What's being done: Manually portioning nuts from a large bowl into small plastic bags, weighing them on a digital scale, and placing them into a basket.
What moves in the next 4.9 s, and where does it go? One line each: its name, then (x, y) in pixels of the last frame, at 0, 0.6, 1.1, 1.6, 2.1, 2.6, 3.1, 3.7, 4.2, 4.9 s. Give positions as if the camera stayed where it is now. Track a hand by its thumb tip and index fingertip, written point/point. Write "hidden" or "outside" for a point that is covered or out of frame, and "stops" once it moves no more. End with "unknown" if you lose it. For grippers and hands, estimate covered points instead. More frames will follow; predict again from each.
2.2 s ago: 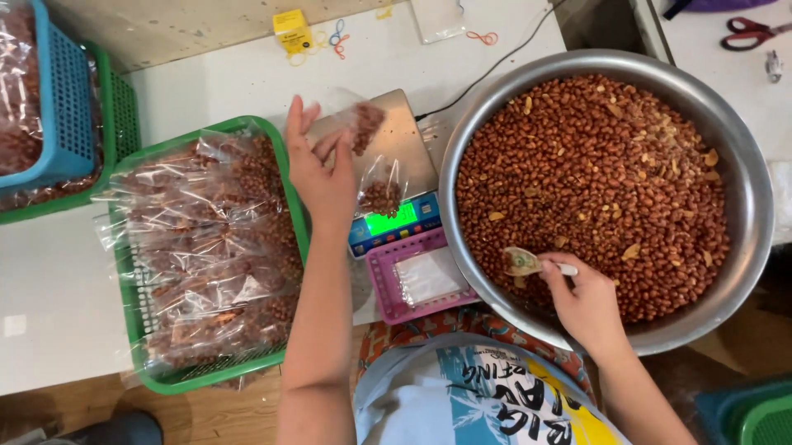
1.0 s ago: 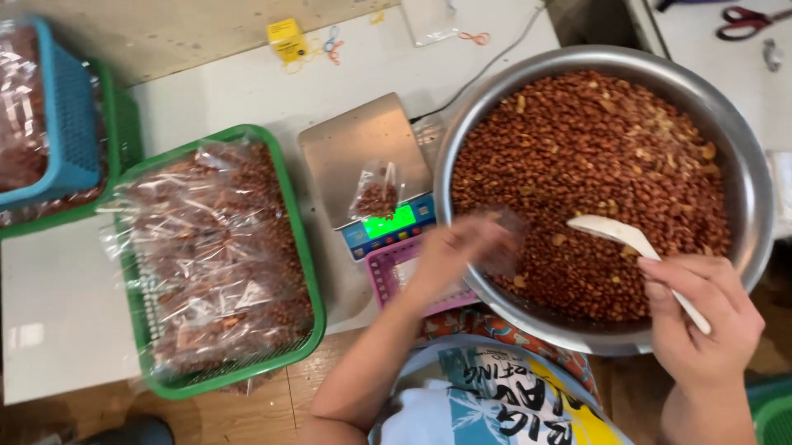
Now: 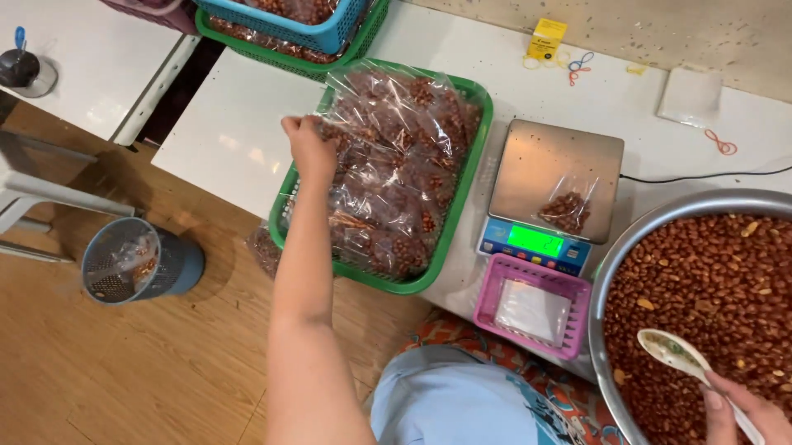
white plastic spoon: (693, 365) (665, 409) (679, 361) (756, 403) (771, 407) (771, 410) (736, 380) (659, 399) (675, 360) (778, 411)
small clear bag of nuts: (567, 206) (567, 206) (567, 206) (567, 206) (567, 206) (567, 206) (340, 150) (350, 152) stops
small clear bag of nuts: (324, 129) (341, 150) (341, 150) (341, 150) (341, 150) hidden hidden hidden hidden hidden
small clear bag of nuts: hidden hidden hidden (630, 331) (694, 376) (557, 184) (555, 210) stops
small clear bag of nuts: hidden hidden hidden hidden hidden hidden hidden hidden (536, 281) (660, 352)
left hand: (330, 141)/(321, 126) (533, 304)/(537, 290) (521, 316)/(523, 312) (611, 332)/(613, 329) (708, 402)/(712, 378) (580, 190)/(561, 174) (342, 158)/(342, 151) (528, 308)/(535, 292) (524, 281)/(531, 283) (629, 347)/(624, 340)
right hand: (703, 376)/(706, 371) (691, 398)/(689, 410) (703, 366)/(684, 357) outside/(770, 403) (757, 440)/(763, 424) outside/(782, 438) (748, 396)/(756, 388) (668, 379)/(685, 420) (713, 370)/(692, 362) outside

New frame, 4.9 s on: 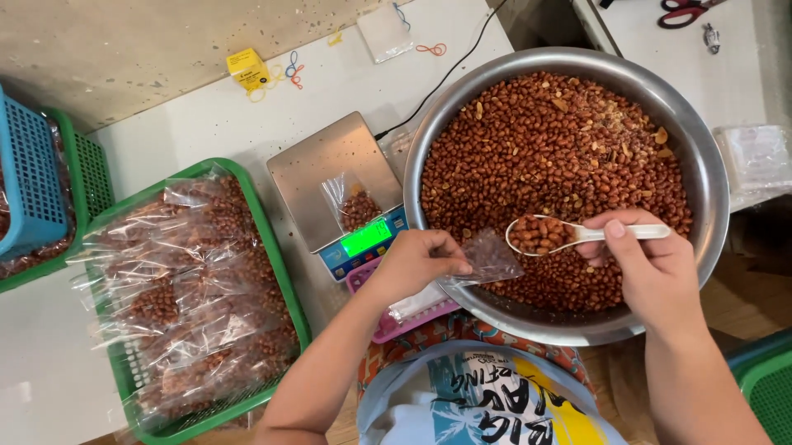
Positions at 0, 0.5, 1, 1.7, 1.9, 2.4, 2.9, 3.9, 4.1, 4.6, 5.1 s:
white plastic spoon: (577, 234) (591, 228) (588, 234) (601, 221) (604, 224) (554, 243) (545, 263) (528, 235) (548, 233) (519, 248) (553, 231)
small clear bag of nuts: (354, 205) (354, 205) (354, 205) (354, 205) (354, 205) (200, 242) hidden hidden hidden hidden hidden
small clear bag of nuts: (485, 258) (491, 235) (491, 239) (514, 245) (381, 210) (342, 201) stops
small clear bag of nuts: hidden hidden hidden hidden hidden hidden hidden (377, 265) (445, 249) (496, 247) (332, 188)
left hand: (471, 269)/(464, 267) (478, 233)/(482, 241) (468, 231)/(472, 236) (517, 249)/(520, 233) (377, 197)/(387, 198) (198, 255)/(191, 251) (215, 264)/(191, 265) (374, 256)/(374, 266) (437, 264)/(436, 262) (505, 281)/(504, 242) (331, 186)/(346, 187)
right hand: (611, 226)/(592, 226) (625, 220)/(607, 222) (623, 228)/(603, 228) (621, 256)/(610, 250) (631, 246)/(622, 235) (575, 252)/(570, 242) (545, 254)/(558, 258) (558, 225)/(542, 226) (580, 225)/(562, 225) (538, 267)/(523, 259) (579, 249)/(569, 240)

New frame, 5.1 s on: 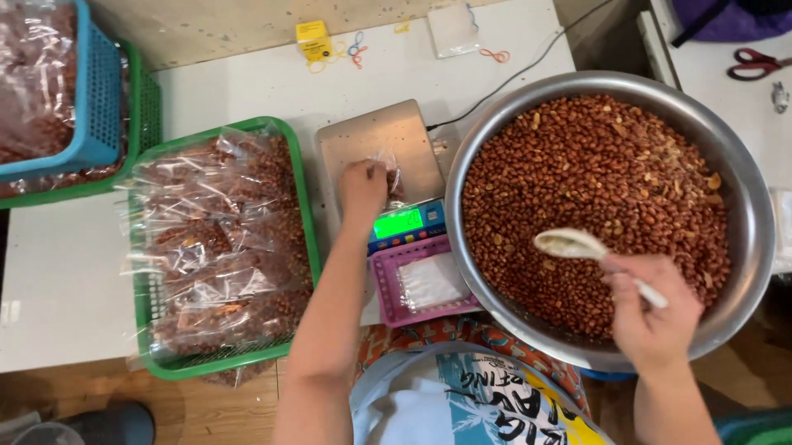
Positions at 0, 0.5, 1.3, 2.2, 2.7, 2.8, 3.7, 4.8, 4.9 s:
white plastic spoon: (595, 252) (554, 270) (564, 307) (553, 277) (535, 274) (542, 275) (583, 263) (592, 267) (590, 261)
small clear bag of nuts: (390, 180) (460, 171) (542, 264) (370, 163) (374, 171) (375, 173) (385, 188) (293, 160) (245, 185)
small clear bag of nuts: (375, 171) (385, 183) (385, 183) (385, 183) (402, 152) (426, 184) (483, 243) (386, 191) (386, 191)
left hand: (377, 167)/(390, 172) (442, 177)/(436, 172) (537, 273)/(553, 230) (377, 165)/(374, 158) (381, 156)/(390, 149) (439, 202)/(405, 161) (483, 276)/(491, 221) (301, 158)/(293, 154) (228, 217)/(227, 176)
right hand: (620, 274)/(611, 264) (567, 282)/(563, 273) (564, 292)/(551, 277) (565, 281)/(561, 272) (548, 268)/(539, 266) (557, 269)/(548, 266) (605, 270)/(591, 257) (605, 283)/(606, 271) (601, 274)/(602, 261)

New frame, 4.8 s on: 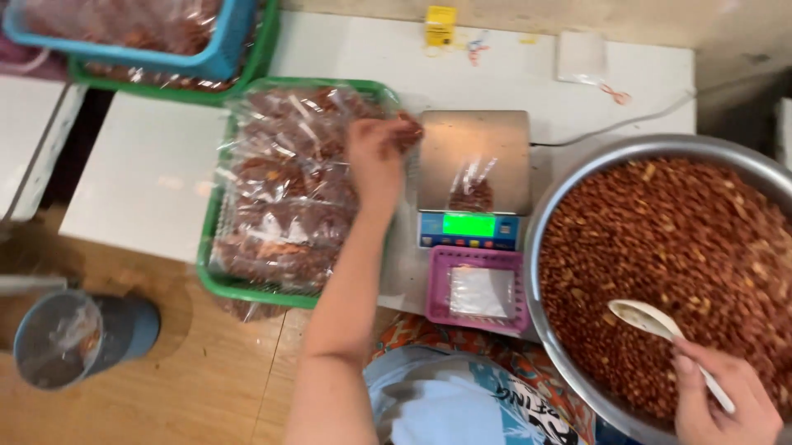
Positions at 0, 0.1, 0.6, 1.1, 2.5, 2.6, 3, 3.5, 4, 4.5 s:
white plastic spoon: (668, 333) (667, 326) (628, 348) (595, 309) (659, 339) (641, 332) (770, 345) (675, 332) (647, 322) (602, 336)
small clear bag of nuts: (400, 131) (345, 139) hidden hidden hidden hidden hidden hidden hidden hidden
small clear bag of nuts: (471, 188) (471, 188) (471, 188) (471, 188) (471, 188) (471, 188) (471, 188) (402, 132) (305, 170) hidden
small clear bag of nuts: hidden hidden hidden hidden (590, 317) (595, 320) (594, 277) (461, 190) stops
left hand: (409, 131)/(406, 125) (321, 164)/(336, 125) (333, 162)/(312, 151) (476, 293)/(479, 269) (583, 307)/(592, 301) (587, 328)/(609, 317) (606, 285)/(619, 287) (402, 146)/(413, 130) (334, 180)/(307, 160) (473, 297)/(478, 262)
right hand: (678, 353)/(682, 342) (677, 343)/(679, 331) (630, 336)/(650, 351) (603, 296)/(594, 319) (666, 347)/(657, 332) (648, 346)/(638, 331) (778, 388)/(766, 375) (696, 355)/(694, 345) (661, 337)/(666, 324) (608, 322)/(615, 339)

